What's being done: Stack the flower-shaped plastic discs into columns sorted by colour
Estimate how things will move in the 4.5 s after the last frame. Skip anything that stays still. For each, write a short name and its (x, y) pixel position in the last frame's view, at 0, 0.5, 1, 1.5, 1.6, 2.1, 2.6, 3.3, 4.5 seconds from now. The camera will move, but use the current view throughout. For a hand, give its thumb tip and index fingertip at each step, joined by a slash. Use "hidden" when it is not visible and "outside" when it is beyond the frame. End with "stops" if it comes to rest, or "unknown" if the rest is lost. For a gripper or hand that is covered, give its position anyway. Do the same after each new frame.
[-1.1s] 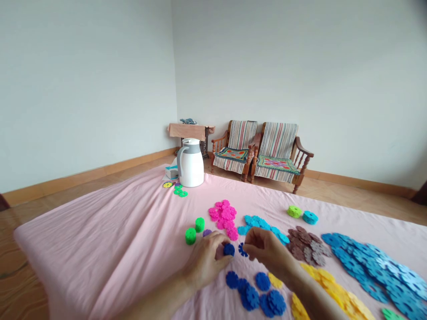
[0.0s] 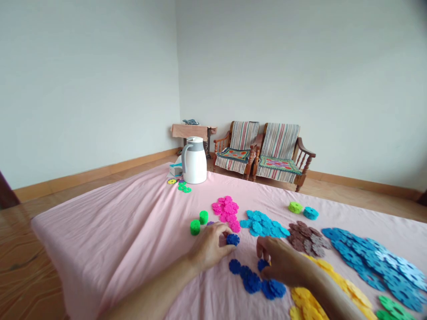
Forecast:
dark blue flower disc: (263, 265) (240, 238) (238, 241) (239, 244) (239, 245) (238, 233) (233, 237) (235, 237) hidden
right hand: (269, 274)/(261, 262) (244, 236)/(246, 240) (246, 237)/(243, 242) (248, 251)/(237, 240) (248, 249)/(240, 244) (239, 233)/(241, 234) (242, 235)/(240, 235) (245, 241)/(237, 233) (265, 255)/(259, 253)

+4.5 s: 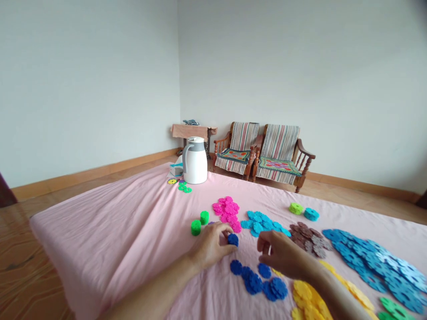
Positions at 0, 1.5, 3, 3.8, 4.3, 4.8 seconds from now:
dark blue flower disc: (236, 267) (236, 267) (235, 237) hidden hidden hidden
dark blue flower disc: (254, 284) (254, 284) (254, 284) (254, 284) (254, 278) (233, 237)
right hand: (266, 256)/(260, 254) (245, 272)/(242, 264) (246, 234)/(244, 235) (253, 245)/(243, 244) (264, 283)/(256, 274) (239, 236)/(239, 235)

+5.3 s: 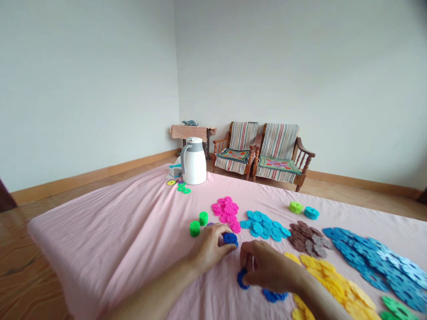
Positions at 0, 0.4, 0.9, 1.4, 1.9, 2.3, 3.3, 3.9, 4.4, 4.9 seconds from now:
dark blue flower disc: (243, 277) (240, 258) (232, 237) hidden hidden hidden hidden hidden hidden hidden
dark blue flower disc: hidden (247, 276) (247, 276) (246, 275) (244, 251) (239, 239) (240, 237) (239, 227) (232, 238) hidden
left hand: (236, 247)/(236, 238) (237, 248)/(236, 238) (238, 245)/(235, 242) (235, 250)/(235, 230) (237, 251)/(235, 230) (236, 248)/(235, 230) (232, 252)/(234, 229) (236, 252)/(234, 234) (237, 247)/(236, 239) (240, 248)/(235, 238)
right hand: (251, 281)/(245, 270) (246, 259)/(244, 256) (237, 234)/(238, 233) (255, 280)/(247, 269) (252, 255)/(250, 255) (246, 242)/(243, 244) (248, 242)/(243, 245) (243, 231)/(242, 229) (237, 236)/(238, 238) (272, 282)/(262, 267)

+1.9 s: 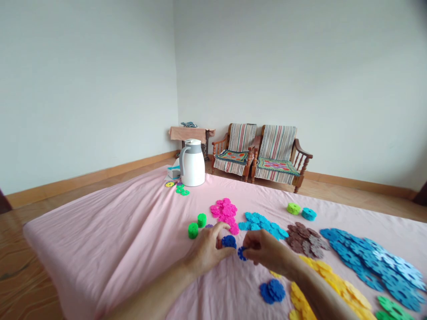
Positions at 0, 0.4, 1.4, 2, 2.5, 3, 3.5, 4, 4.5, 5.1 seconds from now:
dark blue flower disc: (242, 253) (237, 241) (238, 239) (237, 229) (230, 240) hidden hidden hidden hidden hidden
dark blue flower disc: (276, 290) (276, 290) (276, 290) (276, 290) (276, 290) (276, 290) (254, 270) (246, 257) (230, 238) hidden
dark blue flower disc: (268, 293) (268, 293) (268, 293) (268, 293) (268, 293) (268, 293) (244, 276) (237, 270) stops
left hand: (235, 253)/(233, 232) (234, 250)/(234, 232) (230, 254)/(232, 231) (234, 254)/(232, 236) (235, 249)/(234, 241) (238, 250)/(233, 240) (235, 249)/(233, 242) (234, 250)/(234, 239) stops
right hand: (250, 256)/(248, 257) (244, 244)/(241, 246) (246, 244)/(241, 247) (241, 233)/(240, 231) (235, 238)/(236, 240) (270, 284)/(260, 269) (260, 278)/(253, 273) (252, 255)/(250, 257) (236, 238)/(237, 240) (253, 259)/(248, 253)

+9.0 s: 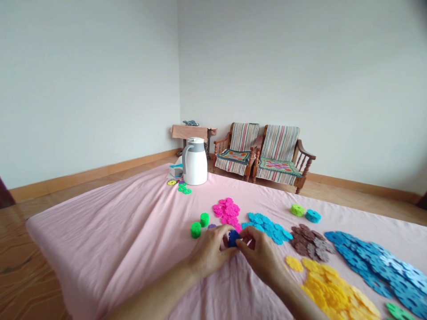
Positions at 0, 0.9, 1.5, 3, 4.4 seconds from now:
dark blue flower disc: hidden hidden (219, 232) (231, 282) (228, 248)
left hand: (238, 250)/(238, 234) (235, 251)/(239, 241) (232, 240)/(229, 223) (226, 286)/(235, 281) (224, 246)/(226, 251)
right hand: (241, 242)/(238, 242) (252, 255)/(243, 264) (256, 250)/(246, 251) (282, 260)/(268, 256) (278, 263)/(265, 261)

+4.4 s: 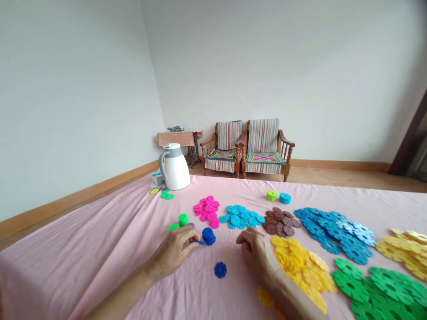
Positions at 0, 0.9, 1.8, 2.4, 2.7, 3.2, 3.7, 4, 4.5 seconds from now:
dark blue flower disc: (202, 243) hidden (209, 245) (222, 228) (221, 229) (219, 230) (217, 233) (217, 234) (220, 225)
left hand: (198, 242)/(200, 246) (199, 240)/(202, 243) (205, 243)/(207, 245) (202, 244)/(203, 242) (202, 247)/(206, 252) (201, 251)/(208, 259) (201, 251)/(210, 256) (201, 250)/(210, 251) (198, 250)/(204, 253)
right hand: (249, 247)/(238, 248) (249, 248)/(238, 250) (232, 251)/(223, 243) (229, 223)/(226, 228) (228, 228)/(224, 230) (226, 228)/(223, 231) (225, 231)/(221, 233) (224, 232)/(219, 234) (225, 225)/(224, 228)

